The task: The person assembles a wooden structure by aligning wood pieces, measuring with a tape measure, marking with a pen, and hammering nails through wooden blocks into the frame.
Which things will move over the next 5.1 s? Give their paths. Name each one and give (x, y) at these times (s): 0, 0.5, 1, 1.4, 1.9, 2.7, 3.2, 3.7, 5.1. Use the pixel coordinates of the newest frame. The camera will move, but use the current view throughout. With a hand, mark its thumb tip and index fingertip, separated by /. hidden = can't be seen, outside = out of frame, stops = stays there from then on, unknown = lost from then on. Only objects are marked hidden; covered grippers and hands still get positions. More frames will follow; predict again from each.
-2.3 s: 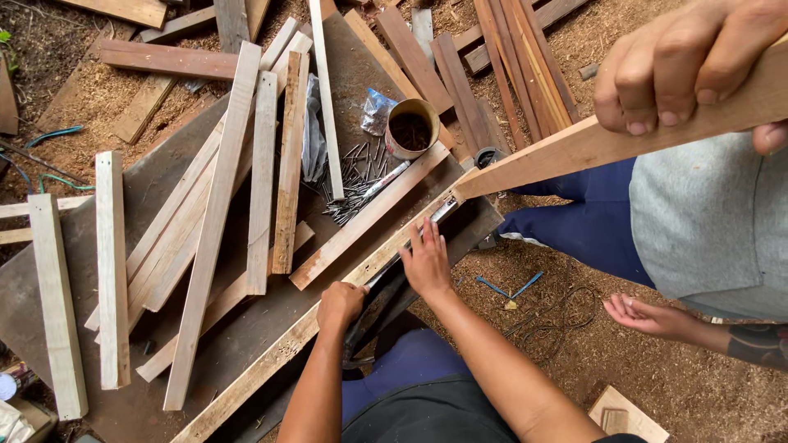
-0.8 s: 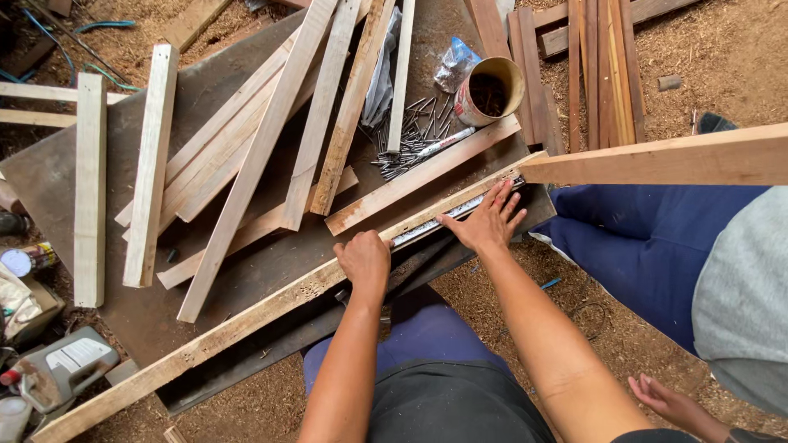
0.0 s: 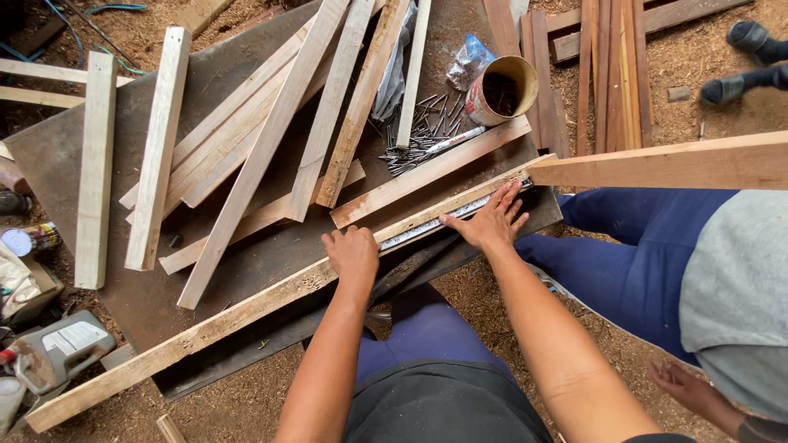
green tape measure: (379, 249) (356, 259) (329, 273) (323, 273) (324, 274) (339, 271) (341, 266) stops
white marker pen: (456, 140) (456, 140) (456, 140) (456, 140) (456, 140) (456, 140) (456, 140) (436, 144) (422, 204)
left hand: (374, 247)/(360, 244) (345, 252)/(341, 250) (368, 262)/(375, 246) (360, 259)/(386, 240) (366, 259)/(391, 237) (375, 261)/(390, 239) (378, 259)/(390, 235) (384, 261)/(392, 235) (384, 255)/(390, 235)
right hand: (441, 218)/(511, 178) (441, 217)/(510, 179) (438, 218)/(509, 180) (438, 220)/(507, 177) (439, 220)/(506, 177) (439, 221)/(507, 180) (469, 187)/(501, 161) (456, 138)/(449, 136) (397, 223)/(404, 223)

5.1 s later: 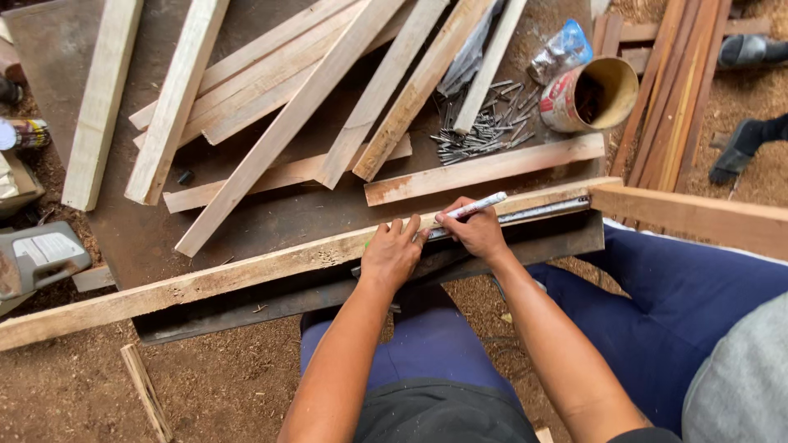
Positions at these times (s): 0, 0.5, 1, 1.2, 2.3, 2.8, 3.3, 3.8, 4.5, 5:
green tape measure: (369, 250) (368, 251) (369, 245) (368, 247) (273, 274) (259, 245) (257, 239) stops
white marker pen: (473, 207) (465, 208) (465, 208) (472, 208) (339, 218) (316, 210) stops
long pale wooden batten: (295, 113) (295, 113) (295, 113) (295, 113) (295, 113) (297, 96) (254, 132) (177, 291) (728, 164) (671, 162)
left hand: (413, 248)/(425, 228) (413, 247)/(425, 228) (413, 247)/(425, 228) (410, 248)/(425, 230) (286, 274)/(252, 238) (251, 224)/(221, 195) (228, 267)/(214, 245) outside (646, 343)/(654, 203) outside/(675, 400)
right hand: (438, 219)/(444, 220) (434, 217)/(441, 222) (434, 219)/(440, 222) (438, 215)/(442, 219) (361, 230)/(350, 195) (387, 320)/(406, 289) (357, 344)/(372, 338) (317, 203)/(308, 191) (477, 276)/(474, 229) (444, 266)/(433, 234)

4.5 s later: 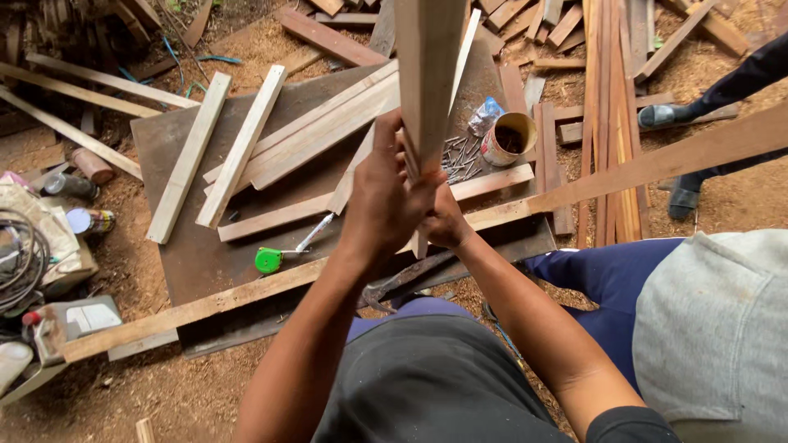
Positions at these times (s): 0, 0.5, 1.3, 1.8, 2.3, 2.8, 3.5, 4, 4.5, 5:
long pale wooden batten: (425, 98) (425, 107) (280, 148) (242, 150) (481, 134) (488, 119) (347, 328) (361, 270) (344, 252) (372, 248)
left hand: (441, 175)/(406, 111) (446, 228)/(432, 172) (432, 227)/(423, 190) (436, 240)/(430, 213) (616, 224)/(541, 97) (583, 192)/(553, 122) (298, 391)/(279, 389) (336, 309)/(334, 311) (354, 303)/(352, 304) (366, 286)/(365, 285)
right hand: (406, 214)/(398, 185) (411, 257)/(399, 233) (426, 254)/(418, 226) (422, 251)/(419, 234) (411, 242)/(412, 218) (406, 253)/(404, 231) (395, 266)/(391, 245) (467, 164)/(468, 166) (457, 155)/(455, 156) (393, 210)/(388, 210)

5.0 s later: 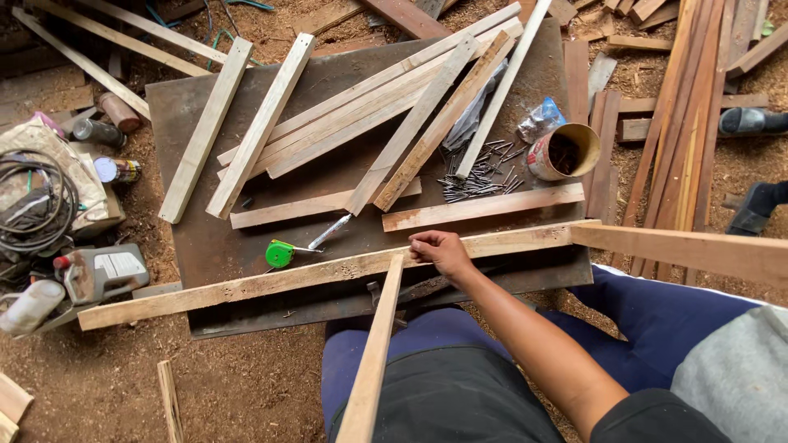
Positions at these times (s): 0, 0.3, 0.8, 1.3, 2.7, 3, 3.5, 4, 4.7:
long pale wooden batten: (374, 351) (406, 359) (403, 365) (358, 378) (294, 295) (292, 295) (316, 284) stops
steel nail: (411, 247) (407, 247) (397, 257) hidden hidden hidden (435, 263) (425, 264) (426, 259)
left hand: (372, 333)/(373, 330) (378, 376)/(386, 366) (400, 266)/(393, 255) (321, 387)/(327, 349) (343, 290)/(343, 270) (369, 295)/(361, 260) (434, 264)/(433, 259) stops
right hand: (415, 244)/(410, 241) (413, 240)/(404, 242) (404, 254)/(401, 250) (361, 318)/(359, 318) (431, 272)/(437, 266) (429, 270)/(439, 259) (436, 269)/(446, 259) (438, 270)/(445, 250) (436, 267)/(445, 249)

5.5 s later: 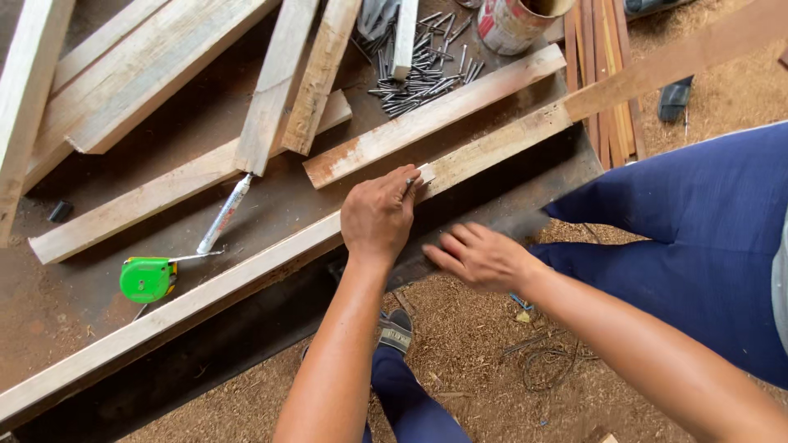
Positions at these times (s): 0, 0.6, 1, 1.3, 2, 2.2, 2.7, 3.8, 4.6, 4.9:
long pale wooden batten: (209, 292) (225, 287) (225, 285) (219, 291) (235, 275) (238, 281) (243, 275) (203, 275) (194, 292) (199, 293)
claw hammer: (416, 250) (509, 219) (487, 199) (496, 200) (512, 197) (503, 199) (506, 200) (483, 176) (454, 209) (440, 196)
steel nail: (410, 182) (408, 180) (407, 178) (406, 177) (417, 168) (417, 168) (416, 166) (419, 148) hidden hidden
left hand: (420, 177)/(418, 171) (416, 176)/(411, 170) (414, 167)/(407, 177) (411, 169)/(408, 168) (397, 202)/(380, 161) (415, 193)/(392, 147) (423, 171)/(417, 172) (425, 151)/(415, 145) (343, 205)/(342, 197) (342, 207)/(340, 200)
right hand: (453, 264)/(431, 239) (548, 263)/(557, 230) (526, 239)/(538, 213) (536, 241)/(550, 217) (518, 231)/(520, 240) (513, 235)/(513, 238) (514, 234)/(520, 233) (518, 229)/(539, 196) (492, 243)/(512, 214) (491, 241)/(516, 212)

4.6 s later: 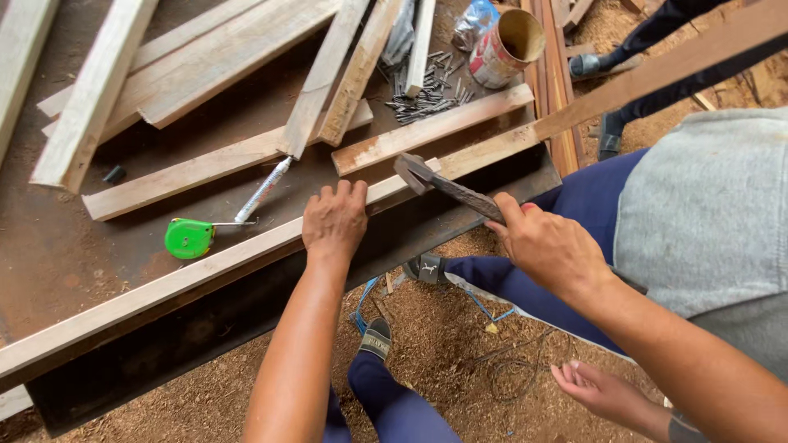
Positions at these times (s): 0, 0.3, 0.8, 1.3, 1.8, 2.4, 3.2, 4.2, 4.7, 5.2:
long pale wooden batten: (209, 268) (215, 270) (223, 268) (215, 265) (222, 258) (223, 259) (202, 262) (248, 228) (138, 218) (329, 163)
claw hammer: (465, 197) (458, 183) (471, 192) (466, 181) (453, 190) (450, 199) (517, 232) (579, 97) (493, 162) (481, 135)
left hand: (356, 202)/(356, 195) (354, 204)/(354, 198) (356, 206)/(357, 197) (355, 201)/(356, 191) (350, 200)/(353, 193) (348, 203)/(351, 189) (353, 234)/(339, 173) (292, 256)/(292, 232) outside unknown
right hand: (493, 226)/(510, 204) (495, 221)/(515, 199) (491, 217)/(511, 199) (493, 208)/(511, 194) (489, 220)/(507, 199) (481, 220)/(496, 202) (524, 266)/(519, 270) (544, 162)/(539, 137) (478, 161)/(478, 168) (471, 129)/(469, 140)

